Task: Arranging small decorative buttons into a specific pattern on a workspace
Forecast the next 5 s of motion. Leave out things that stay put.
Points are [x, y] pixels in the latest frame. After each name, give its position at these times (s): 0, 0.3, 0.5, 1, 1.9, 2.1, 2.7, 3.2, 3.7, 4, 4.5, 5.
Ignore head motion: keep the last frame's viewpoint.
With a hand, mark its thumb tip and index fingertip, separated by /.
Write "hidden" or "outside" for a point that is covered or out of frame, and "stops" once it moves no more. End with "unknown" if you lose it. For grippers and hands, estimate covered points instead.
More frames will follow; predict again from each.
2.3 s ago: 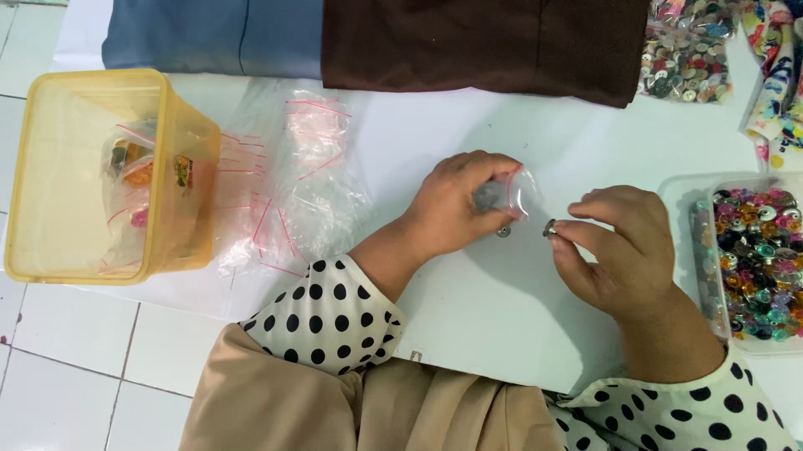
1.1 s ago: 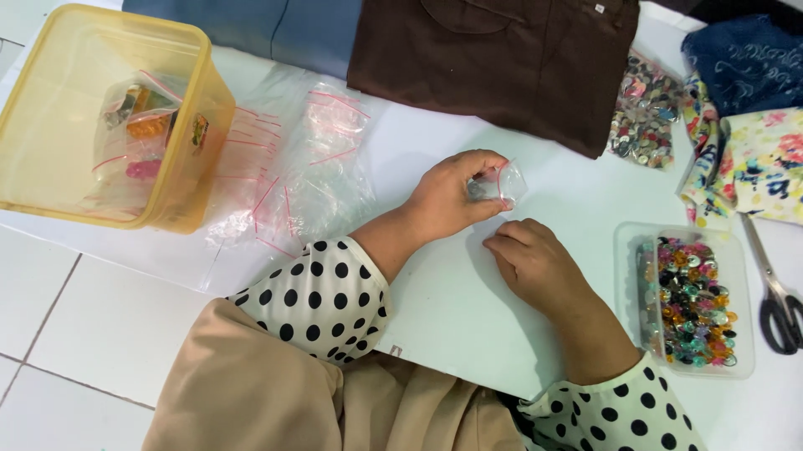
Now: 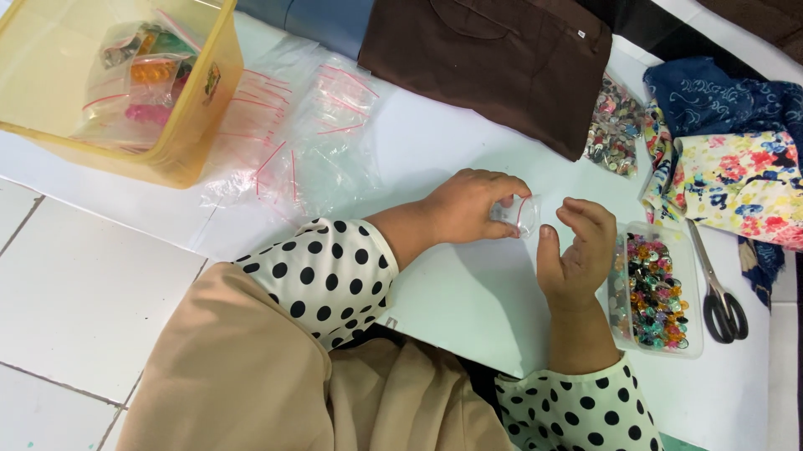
small clear zip bag of silver buttons: [516, 213] [518, 210] [527, 209] [527, 221] [528, 191] [528, 194] [524, 196] [518, 196] [520, 200] [515, 210] [503, 211] [477, 281]
left hand: [511, 234]/[525, 197] [509, 229]/[518, 192] [513, 230]/[521, 185] [507, 232]/[509, 224] [505, 218]/[508, 202] [501, 217]/[507, 200] [500, 213]/[510, 197] [500, 216]/[506, 202] [499, 222]/[507, 199] [502, 206]/[504, 201] [490, 197]/[496, 198] [460, 277]/[460, 284]
right hand: [547, 224]/[560, 213] [511, 225]/[544, 195] [523, 216]/[547, 190] [541, 218]/[566, 195] [527, 216]/[550, 187] [512, 223]/[535, 191] [513, 225]/[534, 197] [517, 221]/[531, 196] [531, 209]/[537, 201] [526, 215]/[530, 211] [521, 215]/[525, 214] [514, 306]/[503, 306]

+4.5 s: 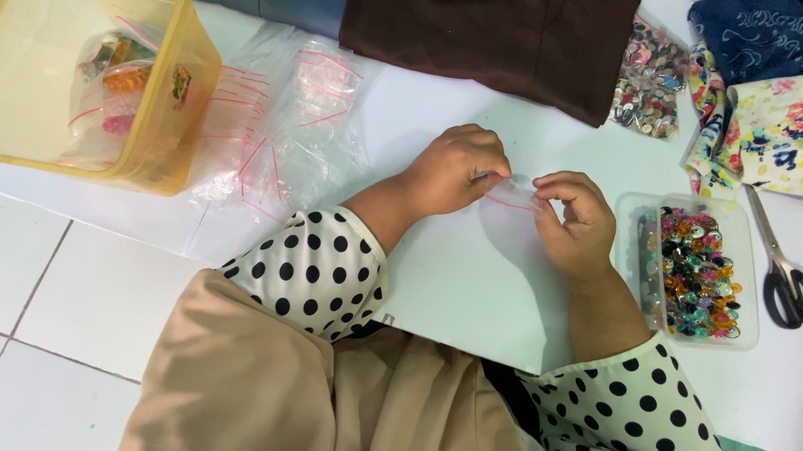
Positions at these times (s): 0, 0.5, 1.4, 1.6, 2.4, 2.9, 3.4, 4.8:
small clear zip bag of silver buttons: [512, 192] [487, 271] [489, 291] [487, 295] [482, 298] [474, 312] [354, 413] hidden
left hand: [497, 177]/[503, 178] [467, 268]/[467, 276] [450, 369]/[475, 314] [444, 358]/[472, 320] [445, 340]/[470, 324] [444, 345]/[459, 339] [307, 419]/[327, 397] [354, 270]/[353, 241]
right hand: [534, 195]/[538, 194] [530, 297]/[517, 297] [475, 374]/[481, 319] [472, 371]/[477, 321] [477, 358]/[475, 323] [477, 351]/[471, 342] [408, 373]/[400, 376] [410, 258]/[408, 249]

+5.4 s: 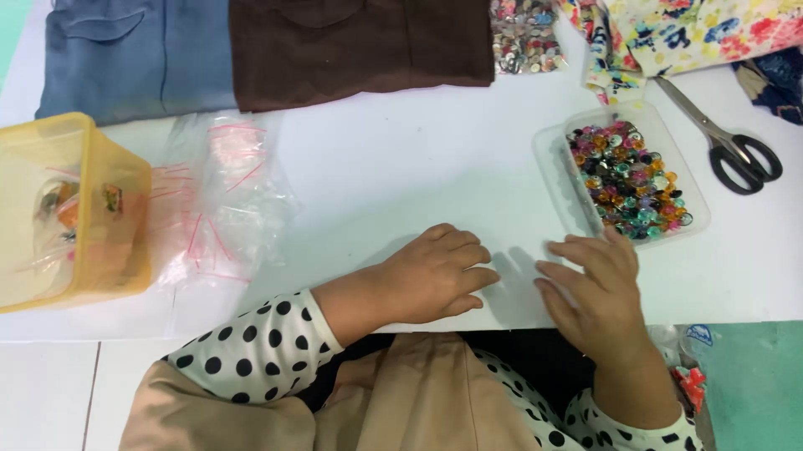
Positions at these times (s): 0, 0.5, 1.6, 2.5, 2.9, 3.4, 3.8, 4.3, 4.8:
silver button: hidden hidden hidden hidden hidden [615, 217] [578, 238] [573, 235] [572, 244]
left hand: [480, 302]/[488, 275] [575, 262]/[605, 218] [564, 258]/[589, 207] [562, 259]/[590, 204] [561, 257]/[581, 219] [574, 239]/[589, 214] [583, 244]/[579, 228] [581, 238]/[574, 224] [580, 251]/[575, 234]
right hand: [536, 281]/[539, 267] [596, 241]/[603, 233] [615, 260]/[591, 257] [655, 254]/[617, 248] [622, 221]/[620, 207] [624, 217]/[623, 213] [587, 230]/[581, 232] [608, 221]/[612, 208] [616, 215]/[624, 208]

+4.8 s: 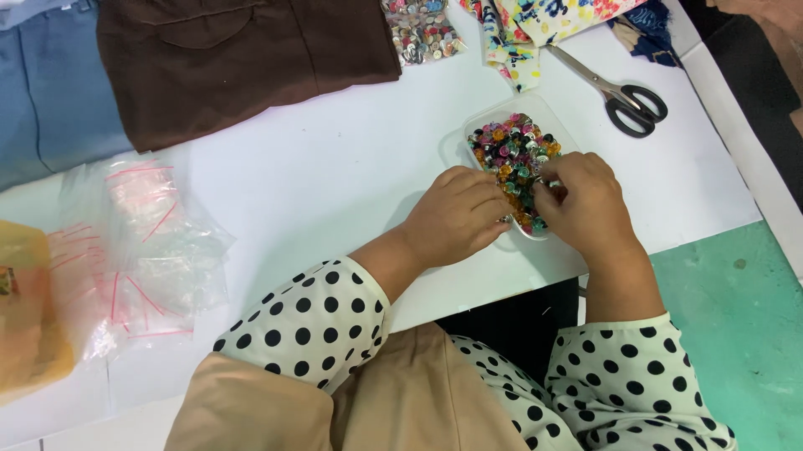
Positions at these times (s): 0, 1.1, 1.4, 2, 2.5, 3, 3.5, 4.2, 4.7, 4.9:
silver button: hidden hidden hidden hidden hidden hidden [355, 220] [369, 245] [360, 238] [360, 238]
silver button: [506, 219] [378, 241] [382, 244] hidden hidden hidden [374, 239] stops
left hand: [513, 224]/[506, 209] [377, 246]/[375, 231] [390, 247]/[388, 232] [540, 163]/[538, 156] [530, 161]/[531, 157] [516, 174]/[524, 168] [352, 226]/[351, 229] [363, 252]/[361, 236] [364, 237]/[364, 227] [392, 263]/[389, 253]
right hand: [539, 183]/[544, 175] [394, 249]/[392, 242] [537, 175]/[530, 161] [559, 171]/[554, 160] [560, 165]/[563, 158] [550, 169]/[561, 164] [404, 224]/[404, 233] [395, 233]/[393, 223] [413, 243]/[412, 235] [476, 275]/[476, 266]

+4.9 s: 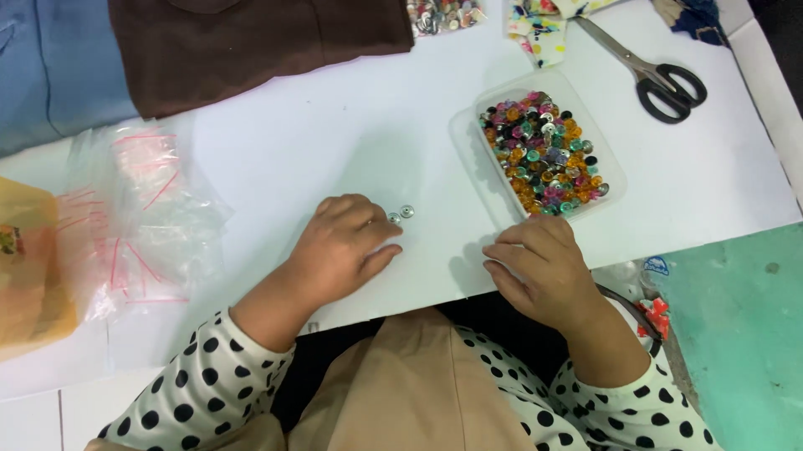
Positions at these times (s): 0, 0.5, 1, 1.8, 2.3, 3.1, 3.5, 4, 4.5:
left hand: [397, 246]/[395, 234] [552, 210]/[540, 203] [537, 190]/[534, 184] [557, 174]/[563, 164] [529, 201]/[537, 187] [473, 328]/[482, 317] [383, 267]/[385, 264] [378, 265]/[376, 268] [377, 265]/[376, 264]
right hand: [486, 263]/[485, 253] [582, 183]/[577, 181] [570, 181]/[571, 179] [580, 161]/[571, 155] [572, 175]/[565, 166] [574, 165]/[572, 169] [407, 253]/[402, 253] [413, 244]/[409, 247] [422, 243]/[412, 239]

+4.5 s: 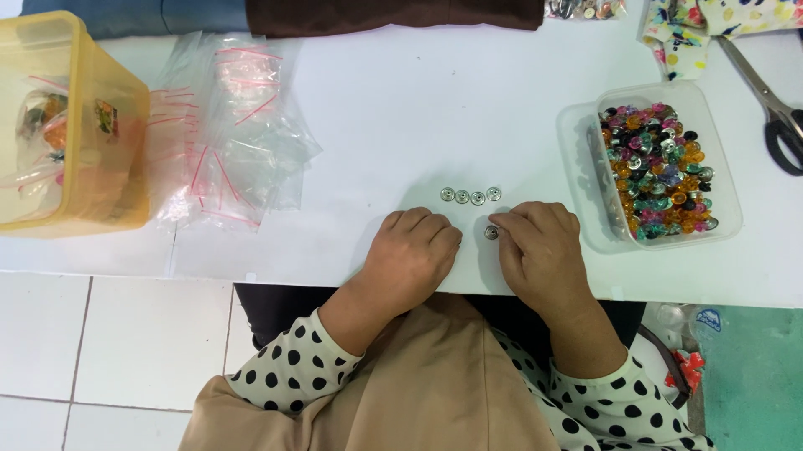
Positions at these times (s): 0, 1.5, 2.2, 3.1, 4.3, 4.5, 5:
silver button: [491, 232] [491, 219] [490, 212] [494, 209] stops
left hand: [453, 237]/[451, 236] [452, 238]/[468, 221] [450, 237]/[468, 216] [461, 247]/[477, 210] [546, 355]/[561, 280] [551, 362]/[567, 273] [542, 341]/[560, 268]
right hand: [506, 227]/[496, 220] [526, 230]/[497, 226] [521, 227]/[490, 219] [504, 231]/[495, 214] [537, 332]/[547, 282] [544, 338]/[582, 273] [551, 307]/[569, 270]

